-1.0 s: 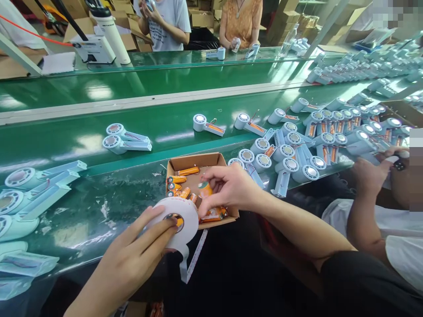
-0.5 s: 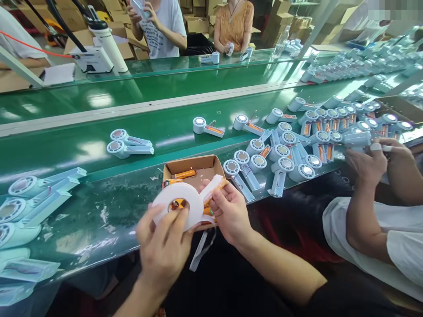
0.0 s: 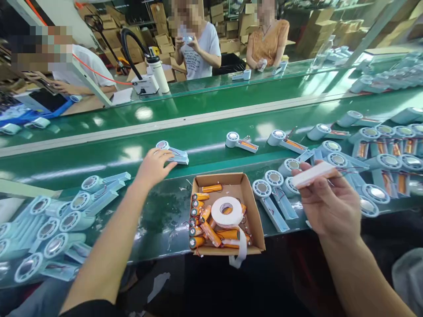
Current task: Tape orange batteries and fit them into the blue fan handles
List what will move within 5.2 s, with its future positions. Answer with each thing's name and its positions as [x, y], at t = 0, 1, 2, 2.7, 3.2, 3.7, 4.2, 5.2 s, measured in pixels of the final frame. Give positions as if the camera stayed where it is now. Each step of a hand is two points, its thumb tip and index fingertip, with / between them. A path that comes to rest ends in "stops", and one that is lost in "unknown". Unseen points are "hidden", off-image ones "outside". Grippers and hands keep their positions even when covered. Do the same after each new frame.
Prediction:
white tape roll: [227, 211] [227, 211] [228, 203] [186, 222] [201, 222] [213, 227] [212, 220] [243, 237]
orange battery: [315, 176] hidden [265, 142] stops
orange battery: hidden hidden hidden hidden [227, 196] [248, 208] [245, 223] [348, 164]
light blue fan housing: [169, 158] [218, 147] [256, 139] stops
left hand: [176, 163]/[177, 161] [214, 139]/[214, 145] [223, 222]/[228, 214] [184, 237]/[189, 226] [197, 239]/[204, 226] [202, 238]/[215, 233] [199, 234]/[221, 227] [229, 239]/[246, 238]

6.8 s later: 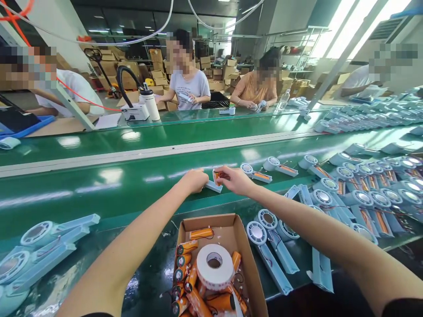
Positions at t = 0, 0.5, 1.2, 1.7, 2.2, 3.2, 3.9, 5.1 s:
white tape roll: [215, 264] [215, 264] [213, 262] [209, 285] outside outside outside [208, 269]
orange battery: [217, 177] [221, 185] [256, 192] stops
light blue fan housing: [210, 184] [213, 188] [248, 184] stops
left hand: [201, 187]/[204, 190] [213, 181]/[208, 178] [218, 242]/[220, 235] [209, 304]/[215, 285] outside outside outside [190, 279]/[189, 258]
right hand: [219, 180]/[212, 175] [222, 188]/[216, 189] [261, 227]/[253, 229] outside/[229, 292] outside [234, 294]/[227, 257] outside/[239, 286] unknown

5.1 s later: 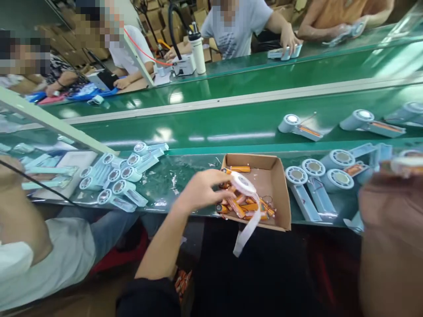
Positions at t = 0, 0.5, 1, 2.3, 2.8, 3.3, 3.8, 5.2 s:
white tape roll: [243, 184] [244, 181] [244, 181] [244, 181] [231, 180] [225, 193] [238, 210] [254, 181]
orange battery: hidden hidden [331, 124] [263, 121] [283, 129] stops
orange battery: hidden hidden hidden hidden hidden [244, 182] [277, 187] hidden
light blue fan housing: [116, 200] [131, 192] [235, 122] hidden [273, 124] stops
left hand: [230, 185]/[229, 176] [141, 172]/[141, 172] [224, 129]/[230, 135] unknown

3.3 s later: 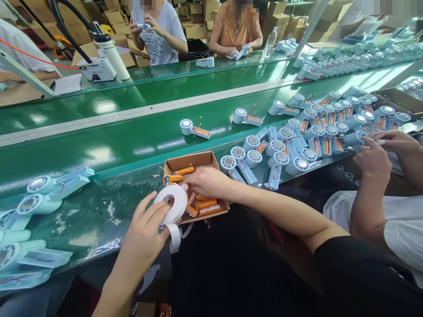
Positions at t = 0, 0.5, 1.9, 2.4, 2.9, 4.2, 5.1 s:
white tape roll: [171, 203] [185, 214] [198, 180] [198, 180] [198, 180] [198, 179] [145, 207]
orange battery: [190, 185] [207, 181] hidden hidden [193, 115] [188, 128] [188, 128]
light blue fan housing: [30, 256] [30, 256] [30, 256] [49, 229] [167, 130] [178, 125] [178, 125]
left hand: [166, 218]/[173, 209] [175, 230]/[188, 219] [1, 284]/[17, 269] [34, 263]/[35, 263] [166, 133]/[165, 141] [192, 162]/[190, 160] [151, 225]/[152, 210]
right hand: [191, 182]/[189, 182] [209, 186]/[202, 184] unknown

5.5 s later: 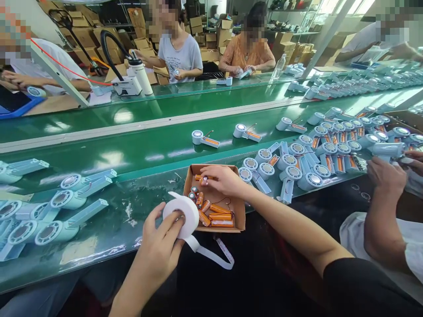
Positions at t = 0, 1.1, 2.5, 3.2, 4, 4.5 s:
white tape roll: [180, 217] [203, 211] [215, 191] stops
orange battery: [201, 179] [245, 187] [234, 131] [199, 135] [201, 137] [203, 134]
light blue fan housing: [66, 225] hidden [179, 153] [194, 142] [197, 140] [201, 140]
left hand: [176, 229]/[183, 218] [197, 230]/[218, 218] [174, 161]/[177, 163] [188, 149]/[191, 151] [194, 138]/[197, 138] [199, 137]/[200, 138]
right hand: [203, 179]/[197, 180] [233, 190]/[232, 180] [237, 139]/[244, 124] [200, 141]/[196, 137] [201, 140]/[201, 139] [206, 136]/[203, 139]

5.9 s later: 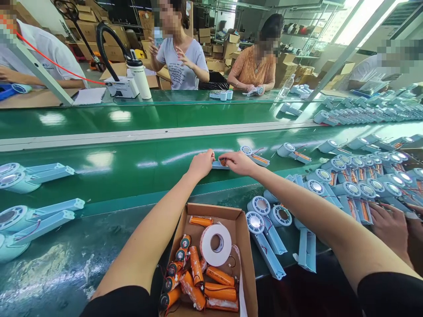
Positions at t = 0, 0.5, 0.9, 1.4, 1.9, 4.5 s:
white tape roll: [216, 244] [216, 244] [216, 244] [220, 238] [175, 293] [222, 249]
orange battery: [223, 162] [222, 162] [225, 162] [259, 185] stops
light blue fan housing: [216, 165] [218, 165] [221, 163] [249, 186] stops
left hand: [210, 158]/[213, 159] [214, 158]/[214, 158] [219, 155]/[220, 156] [217, 260]/[214, 248] outside [42, 236]/[40, 243]
right hand: [223, 160]/[217, 162] [222, 166]/[216, 162] [225, 168]/[221, 167] [233, 259]/[238, 248] outside [327, 251]/[331, 235]

